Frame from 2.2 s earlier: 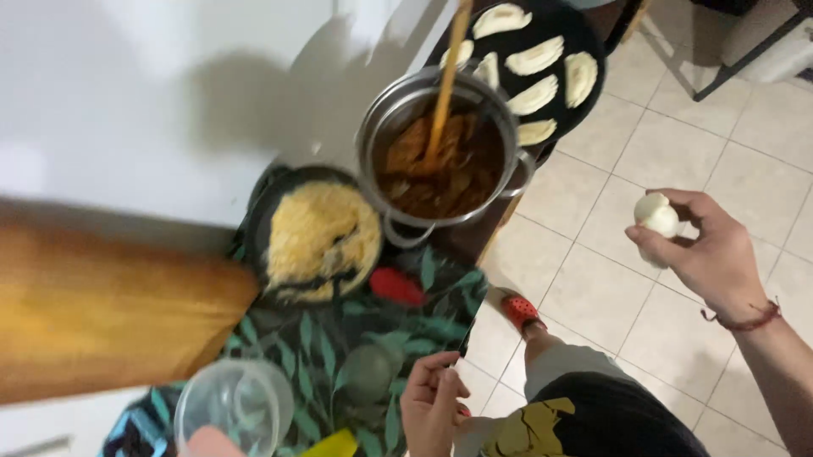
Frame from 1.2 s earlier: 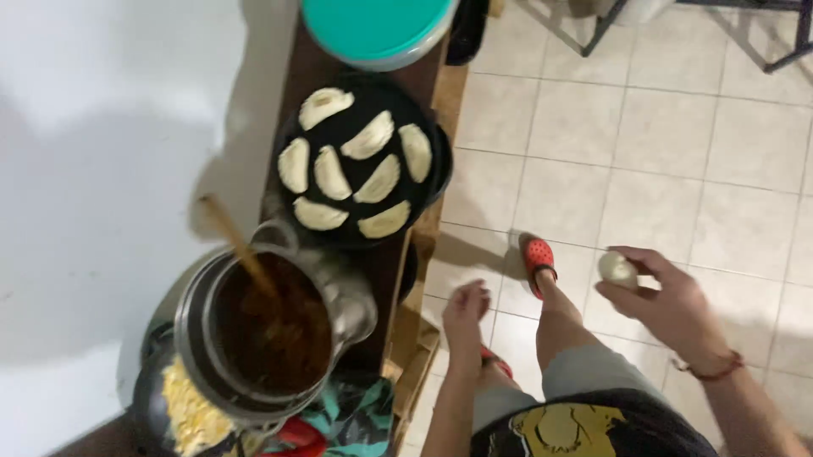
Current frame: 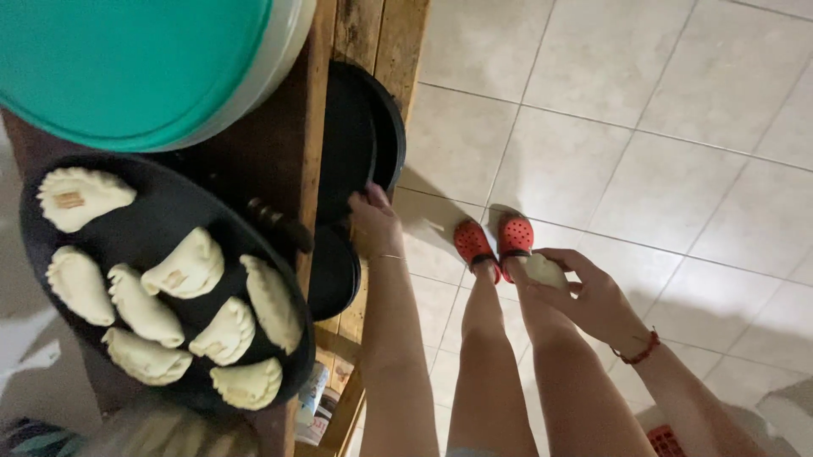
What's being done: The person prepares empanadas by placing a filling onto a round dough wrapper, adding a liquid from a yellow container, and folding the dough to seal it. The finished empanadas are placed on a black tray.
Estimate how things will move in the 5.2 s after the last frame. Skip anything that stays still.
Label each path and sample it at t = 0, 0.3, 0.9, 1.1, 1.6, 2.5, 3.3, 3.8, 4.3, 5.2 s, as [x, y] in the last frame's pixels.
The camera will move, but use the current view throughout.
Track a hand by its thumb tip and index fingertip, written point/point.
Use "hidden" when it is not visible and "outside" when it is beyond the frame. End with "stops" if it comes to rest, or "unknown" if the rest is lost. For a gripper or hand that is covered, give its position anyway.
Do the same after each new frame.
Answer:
crimped raw empanada: [544, 272] [625, 364] hidden hidden hidden outside hidden hidden hidden hidden
round black baking tray: [340, 142] [392, 202] [365, 200] outside outside outside hidden hidden hidden hidden
left hand: [380, 191]/[360, 196] [402, 284]/[399, 271] [267, 366]/[275, 339] [171, 227]/[170, 189] [143, 80]/[144, 121] [221, 393]/[212, 405] outside outside outside outside
right hand: [534, 293]/[540, 254] [592, 345]/[598, 298] outside [710, 76]/outside outside [138, 327]/[109, 310] outside outside outside outside

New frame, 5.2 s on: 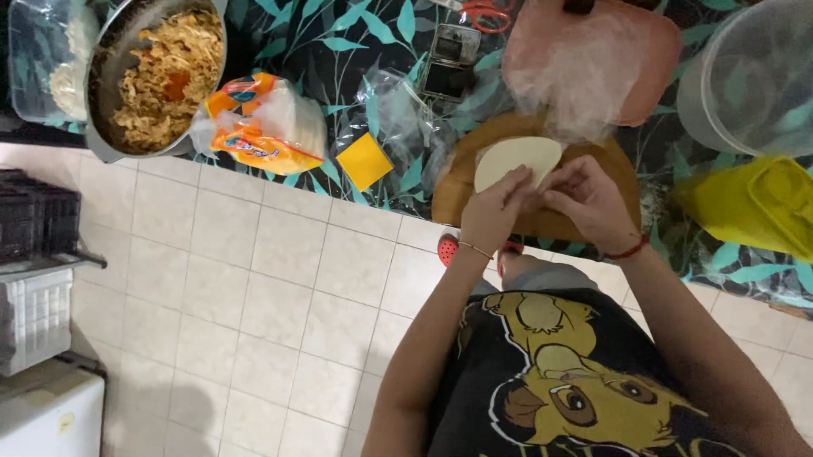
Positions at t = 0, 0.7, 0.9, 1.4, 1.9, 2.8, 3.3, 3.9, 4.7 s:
round dough wrapper: [518, 163] [526, 165] [530, 167] [479, 180] [522, 144] [664, 178] [648, 183] outside outside
stack of dough discs: [537, 182] [537, 182] [537, 182] [537, 182] [542, 185] [644, 164] [605, 160] [597, 168] [597, 168]
left hand: [529, 191]/[531, 174] [535, 171]/[536, 155] [535, 196]/[533, 172] [461, 183]/[452, 171] [520, 125]/[526, 101] [663, 162]/[670, 134] [785, 165]/[797, 127] [790, 316]/[780, 309] outside
right hand: [544, 194]/[561, 179] [550, 190]/[569, 179] [551, 197]/[573, 186] [588, 209]/[598, 213] [653, 254]/[652, 232] [668, 246]/[681, 150] [661, 180]/[661, 172] outside outside

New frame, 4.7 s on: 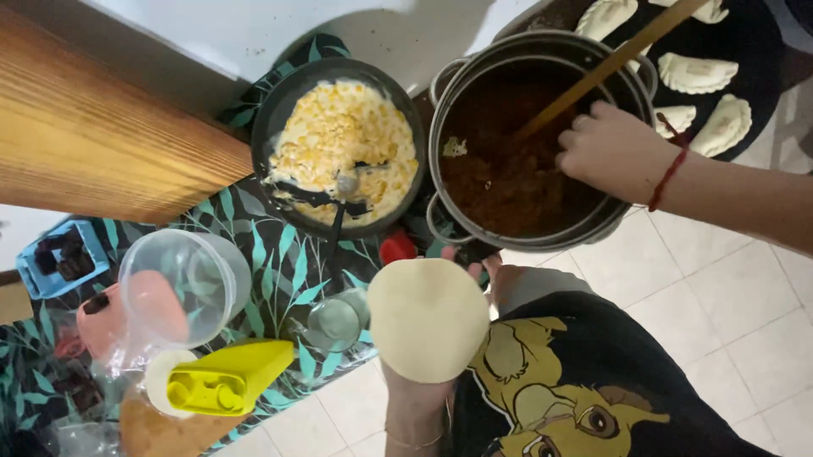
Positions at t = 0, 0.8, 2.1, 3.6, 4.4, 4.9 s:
round dough wrapper: [428, 319] [420, 278] [471, 181] [444, 189] [459, 202] [420, 225]
metal spoon with black handle: hidden [549, 160] [524, 180] [494, 218] [526, 191] [592, 145]
left hand: [390, 286]/[437, 252] [382, 257]/[400, 222] [433, 156]/[476, 134] [389, 174]/[431, 130] [402, 172]/[459, 142] [373, 199]/[411, 177]
right hand: [585, 152]/[583, 161] [582, 164]/[580, 169] [577, 192]/[549, 169] [539, 246]/[515, 223] [583, 193]/[548, 178] [630, 170]/[614, 151]

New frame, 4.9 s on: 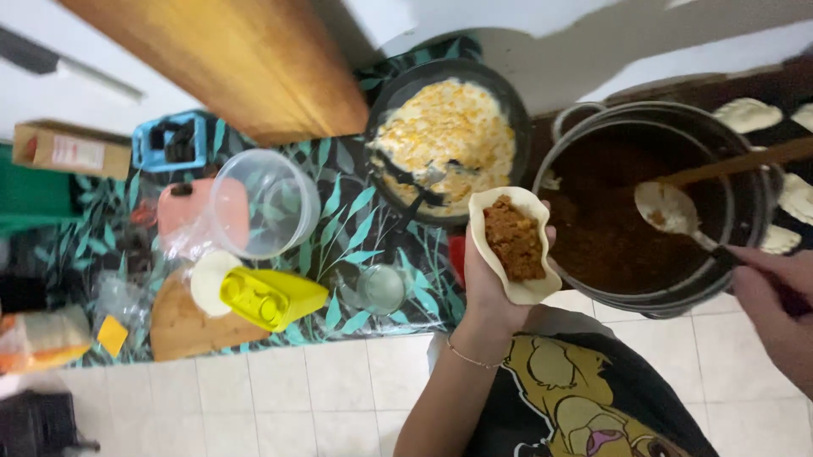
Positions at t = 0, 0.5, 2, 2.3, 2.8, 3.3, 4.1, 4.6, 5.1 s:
round dough wrapper: [513, 244] [228, 368] [232, 336] [233, 332] [222, 341] [231, 339] [256, 391] [308, 380] [279, 358]
yellow plastic container: [269, 298] [269, 298] [204, 349] [190, 373] [191, 364] [200, 379] [233, 340] stops
left hand: [480, 205]/[524, 199] [191, 336]/[208, 329] [202, 333]/[229, 308] [203, 330]/[224, 304] [189, 337]/[217, 313] [205, 330]/[219, 311] [222, 377]/[254, 353] [266, 363]/[296, 335] [244, 347]/[261, 320]
right hand: [732, 276]/[721, 252] [419, 339]/[412, 309] [222, 345]/[198, 309] [213, 360]/[186, 329] [213, 353]/[190, 320] [228, 372]/[206, 334] [366, 307]/[383, 301] [276, 395]/[273, 353] [309, 446]/[279, 398]

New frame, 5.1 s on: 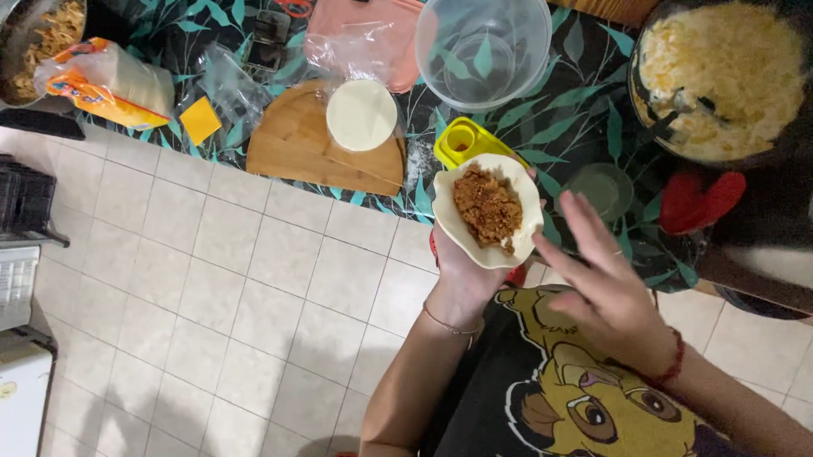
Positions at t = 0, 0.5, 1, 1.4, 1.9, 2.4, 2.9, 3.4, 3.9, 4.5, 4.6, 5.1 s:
round dough wrapper: [488, 209] [504, 245] [500, 223] [514, 249] [517, 236] [514, 239] [510, 249] [522, 238] [508, 234] [516, 226] [524, 240] [535, 197]
left hand: [449, 181]/[491, 159] [511, 202]/[550, 223] [498, 222]/[502, 217] [513, 265]/[506, 225] [450, 224]/[457, 224] [465, 224]/[463, 223] [484, 234]/[479, 206] [492, 220]/[494, 217] [495, 210]/[496, 215] [533, 220]/[526, 211] [547, 220]/[534, 215] [527, 235]/[527, 200]
right hand: [549, 303]/[540, 241] [532, 254]/[532, 241] [517, 206]/[520, 200] [539, 243]/[514, 218] [543, 232]/[532, 213] [535, 236]/[523, 214] [509, 269]/[511, 224] [510, 261]/[526, 214] [497, 269]/[494, 229] [503, 264]/[503, 236] [508, 258]/[513, 237] [556, 226]/[598, 171]

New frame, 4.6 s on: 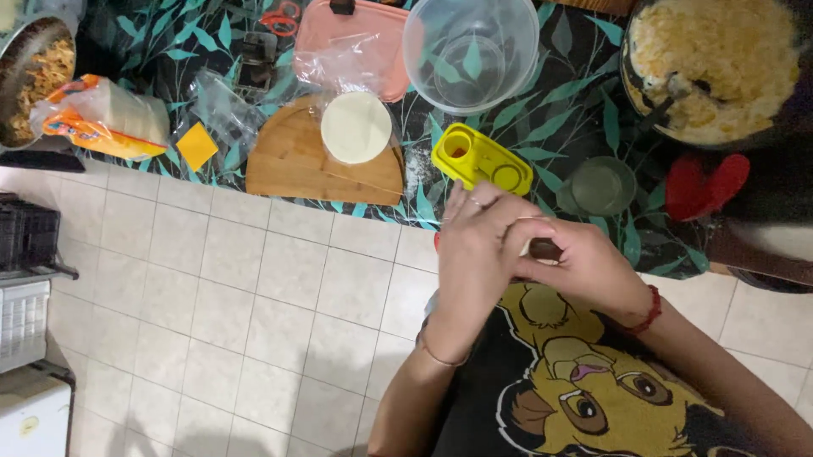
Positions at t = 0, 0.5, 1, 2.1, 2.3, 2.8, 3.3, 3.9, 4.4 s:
round dough wrapper: [531, 244] [538, 201] [598, 190] [599, 206] [590, 211] [590, 213] [566, 212] [547, 208] [661, 337]
left hand: [552, 225]/[539, 220] [534, 240]/[531, 204] [515, 239]/[513, 225] [525, 223]/[518, 209] [528, 209]/[518, 205] [540, 213]/[526, 208] [518, 215]/[511, 211] [530, 198]/[517, 186] [681, 323]/[673, 304]
right hand: [516, 262]/[519, 241] [562, 228]/[600, 171] [608, 201]/[606, 169] [592, 225]/[594, 188] [574, 233]/[585, 195] [568, 234]/[574, 203] [554, 239]/[558, 208] [536, 231]/[541, 218] [632, 344]/[644, 321]

